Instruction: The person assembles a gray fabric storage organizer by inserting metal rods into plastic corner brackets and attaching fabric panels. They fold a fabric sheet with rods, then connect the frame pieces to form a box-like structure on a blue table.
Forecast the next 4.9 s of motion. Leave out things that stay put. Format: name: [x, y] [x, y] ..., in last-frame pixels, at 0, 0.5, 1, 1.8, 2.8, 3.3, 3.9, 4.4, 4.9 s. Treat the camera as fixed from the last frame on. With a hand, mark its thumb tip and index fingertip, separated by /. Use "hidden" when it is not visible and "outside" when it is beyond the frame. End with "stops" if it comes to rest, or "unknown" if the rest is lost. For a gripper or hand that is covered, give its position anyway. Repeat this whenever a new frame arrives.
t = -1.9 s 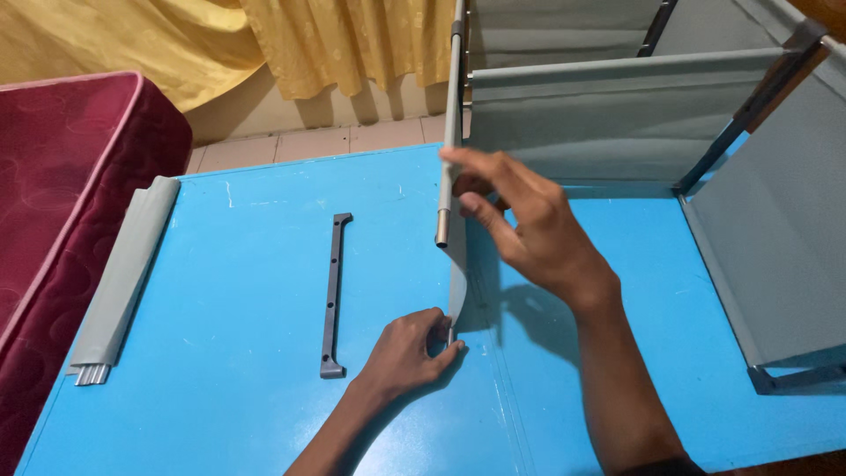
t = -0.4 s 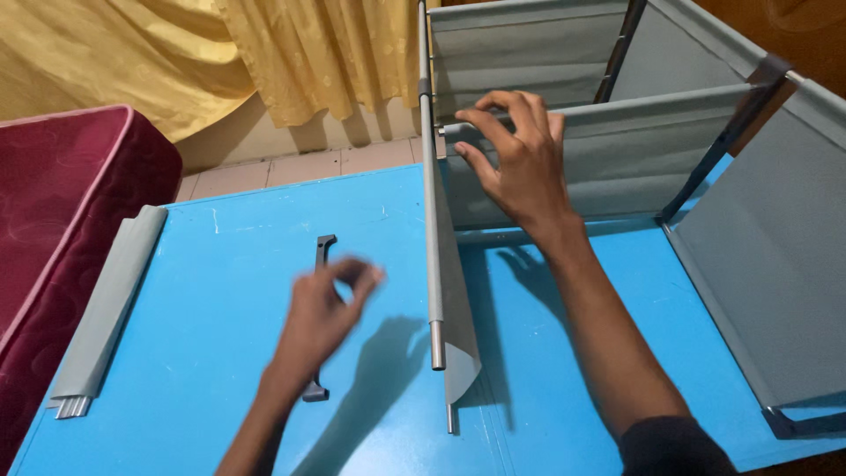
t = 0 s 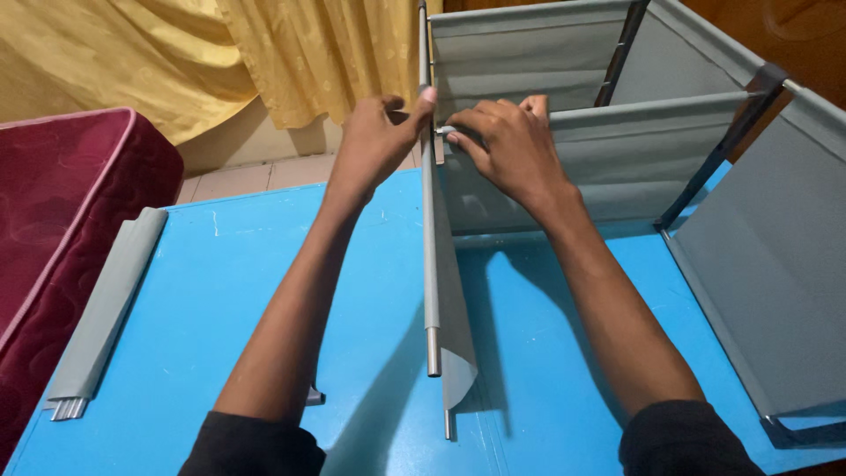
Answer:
gray fabric sheet: [447, 278] [434, 275] [443, 278] [450, 277] [450, 286] [454, 286] [455, 288] [464, 283] [466, 285]
left hand: [432, 93]/[404, 108] [435, 126]/[420, 137] [439, 122]/[438, 122] [435, 118]/[437, 113] [435, 115]/[449, 106] [438, 118]/[450, 118] [438, 122]/[437, 107] [448, 121]/[454, 119] [448, 120]/[444, 100]
right hand: [450, 140]/[453, 128] [446, 124]/[449, 116] [447, 124]/[448, 115] [459, 139]/[462, 125] [466, 120]/[463, 120] [465, 121]/[464, 122] [466, 120]/[465, 120] [466, 124]/[468, 115] [468, 132]/[465, 113]

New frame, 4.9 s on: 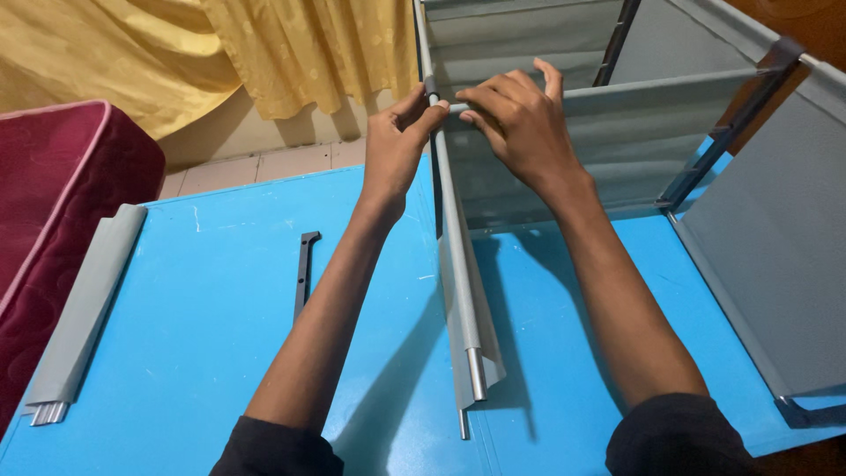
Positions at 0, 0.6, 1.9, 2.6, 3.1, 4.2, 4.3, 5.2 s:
gray fabric sheet: [463, 278] [461, 277] [478, 278] [485, 277] [476, 274] [483, 288] [483, 291] [492, 331]
gray fabric organizer frame with metal rods: [615, 148] [614, 154] [597, 158] [593, 160] [613, 147] [615, 157] [614, 158] [601, 154]
left hand: [443, 106]/[439, 86] [423, 121]/[409, 93] [436, 108]/[452, 84] [440, 103]/[457, 82] [437, 104]/[452, 86] [446, 109]/[459, 91] [446, 108]/[459, 90] [449, 111]/[466, 93]
right hand: [464, 119]/[461, 99] [478, 154]/[472, 135] [481, 115]/[468, 164] [486, 122]/[471, 168] [462, 126]/[454, 157] [457, 137]/[493, 170] [458, 137]/[487, 171] [452, 188]/[512, 235]

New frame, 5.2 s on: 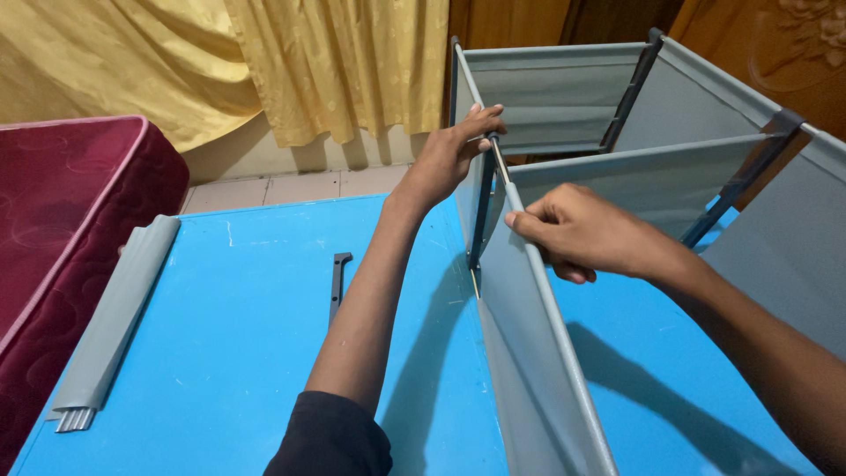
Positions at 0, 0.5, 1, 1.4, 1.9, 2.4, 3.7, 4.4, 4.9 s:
gray fabric sheet: [531, 350] [525, 347] [509, 359] [500, 379] [508, 396] [506, 404] [506, 442] [495, 443] [518, 438]
left hand: [488, 146]/[504, 131] [486, 192]/[514, 162] [472, 174]/[495, 150] [476, 164]/[491, 150] [484, 182]/[503, 153] [489, 189]/[498, 172] [493, 188]/[502, 178] [491, 189]/[502, 178] [496, 193]/[510, 155]
right hand: [501, 216]/[556, 261] [536, 305]/[516, 295] [523, 346]/[518, 358] [518, 398]/[518, 409] [547, 314]/[491, 280] [520, 314]/[504, 305] [539, 405]/[527, 398] [539, 466]/[524, 443] [558, 370]/[527, 360]

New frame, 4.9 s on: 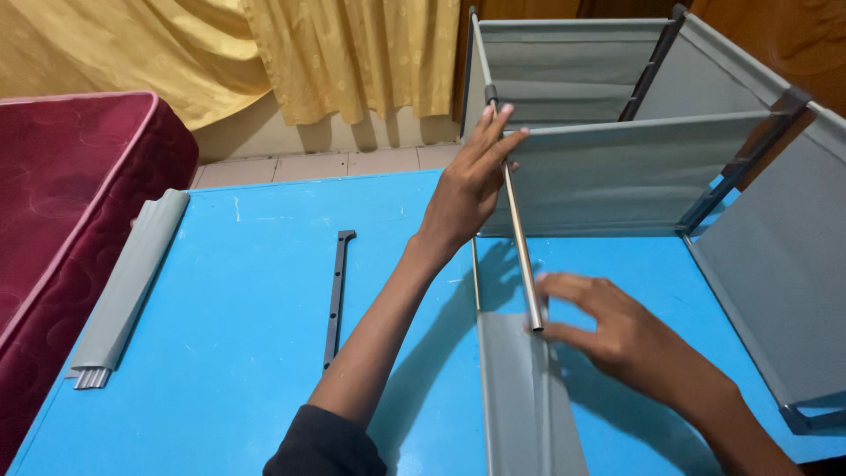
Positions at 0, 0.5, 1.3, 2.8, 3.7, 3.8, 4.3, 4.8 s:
gray fabric sheet: [526, 403] [546, 408] [542, 419] [512, 437] [460, 448] [456, 456] [381, 416] [271, 373]
gray fabric organizer frame with metal rods: [628, 176] [625, 172] [618, 173] [605, 181] [596, 174] [594, 173] [578, 170] [542, 167]
left hand: [510, 168]/[526, 129] [469, 285]/[463, 285] [489, 365]/[466, 372] [459, 375]/[448, 387] [426, 376]/[423, 366] [415, 374]/[411, 362] [275, 332]/[268, 311] [189, 316]/[168, 300]
right hand: [566, 341]/[537, 330] [510, 326]/[505, 321] [478, 318]/[473, 319] [463, 339]/[455, 334] [451, 316]/[439, 314] [451, 316]/[438, 312] [454, 314]/[444, 295] [455, 311]/[436, 311]

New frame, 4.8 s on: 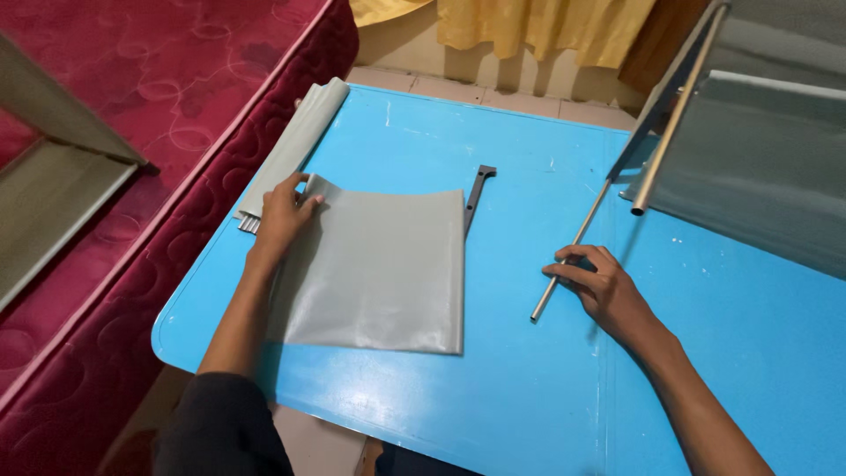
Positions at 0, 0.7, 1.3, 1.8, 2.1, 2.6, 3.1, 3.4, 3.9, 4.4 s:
gray fabric sheet: [373, 271] [353, 264] stops
black plastic bracket bar: [473, 205] [467, 219] [501, 256] [408, 262] stops
gray fabric organizer frame with metal rods: [753, 159] [755, 156] [763, 159] [762, 159] [765, 162] [786, 168] [820, 181] [835, 186] [845, 192] outside
left hand: [321, 195]/[308, 175] [464, 236]/[444, 220] [498, 239]/[479, 244] [408, 240]/[390, 233] [413, 246]/[390, 240] [548, 298]/[527, 276] [565, 293]/[561, 299] [569, 299]/[574, 312] [570, 285]/[587, 299] [570, 292]/[551, 309]
right hand: [567, 282]/[547, 275] [563, 283]/[547, 274] [566, 284]/[549, 275] [568, 286]/[550, 278] [567, 286]/[549, 276] [567, 284]/[553, 268] [604, 247]/[602, 227] [606, 244]/[590, 239] [577, 265]/[570, 267] [582, 267]/[575, 278]

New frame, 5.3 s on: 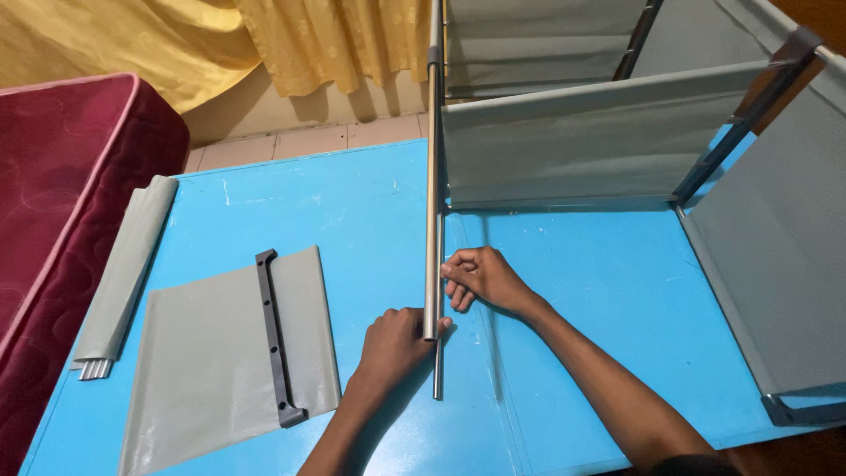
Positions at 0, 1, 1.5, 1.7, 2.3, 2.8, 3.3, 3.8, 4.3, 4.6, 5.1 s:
gray fabric organizer frame with metal rods: [601, 143] [631, 119] [605, 137] [603, 138] [593, 154] [623, 172] [622, 154] [594, 158] [595, 153] [609, 155] [586, 168]
left hand: [451, 323]/[423, 343] [695, 166]/[682, 159] [763, 73]/[758, 52] [751, 68]/[753, 69] [757, 85]/[764, 87] [769, 84]/[708, 78] [580, 129]/[568, 126] [445, 193]/[430, 168] [449, 199]/[445, 194] [416, 174]/[417, 162] [424, 133]/[416, 117]
right hand: [445, 267]/[444, 278] [802, 67]/[809, 61] [840, 49]/[845, 37] [824, 58]/[832, 47] [838, 84]/[839, 40] [845, 69]/outside [681, 146]/[673, 130] [687, 177]/[690, 182] [555, 212]/[551, 200] [500, 208]/[489, 200] [445, 95]/[444, 91]

